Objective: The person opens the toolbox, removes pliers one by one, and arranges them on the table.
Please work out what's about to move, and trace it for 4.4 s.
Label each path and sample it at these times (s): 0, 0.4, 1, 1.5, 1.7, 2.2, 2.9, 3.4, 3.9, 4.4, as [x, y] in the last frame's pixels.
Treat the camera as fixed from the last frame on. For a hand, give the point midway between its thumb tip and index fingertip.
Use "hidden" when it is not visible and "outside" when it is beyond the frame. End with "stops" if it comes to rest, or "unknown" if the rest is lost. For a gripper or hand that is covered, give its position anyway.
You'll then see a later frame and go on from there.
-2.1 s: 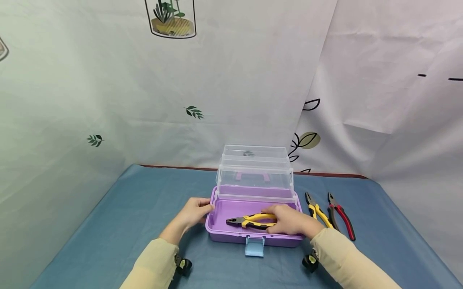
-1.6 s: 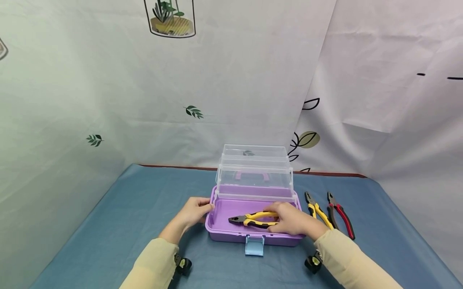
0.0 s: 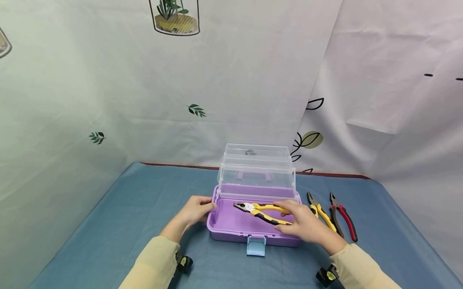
yellow and black pliers: [262, 211] [265, 210] [272, 206] [278, 204] [281, 203] [290, 204] [301, 206] [306, 205] [312, 205] [319, 205]
right hand: [272, 217] [276, 216] [283, 215] [288, 215] [291, 215] [299, 216] [310, 217] [315, 217] [321, 216] [328, 217]

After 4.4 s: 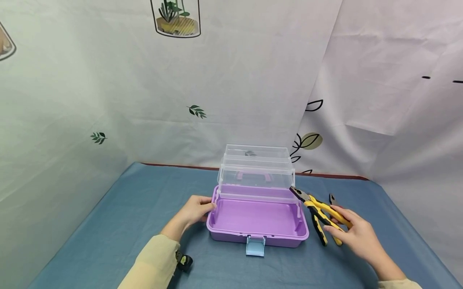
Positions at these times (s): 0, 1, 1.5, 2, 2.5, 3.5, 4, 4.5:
yellow and black pliers: [318, 206] [331, 203] [341, 203] [351, 203] [364, 204] [364, 208] [363, 210] [359, 211]
right hand: [327, 218] [340, 217] [351, 217] [362, 217] [377, 219] [375, 222] [374, 224] [370, 226]

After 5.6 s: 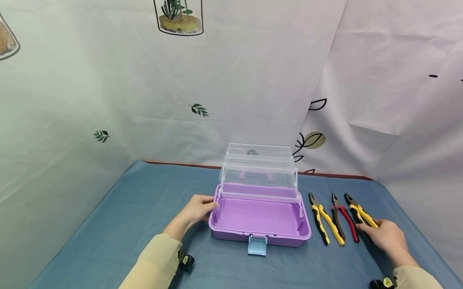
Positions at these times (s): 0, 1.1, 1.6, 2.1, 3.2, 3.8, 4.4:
left hand: [214, 205] [214, 205] [214, 205] [214, 205] [214, 204] [203, 178] unknown

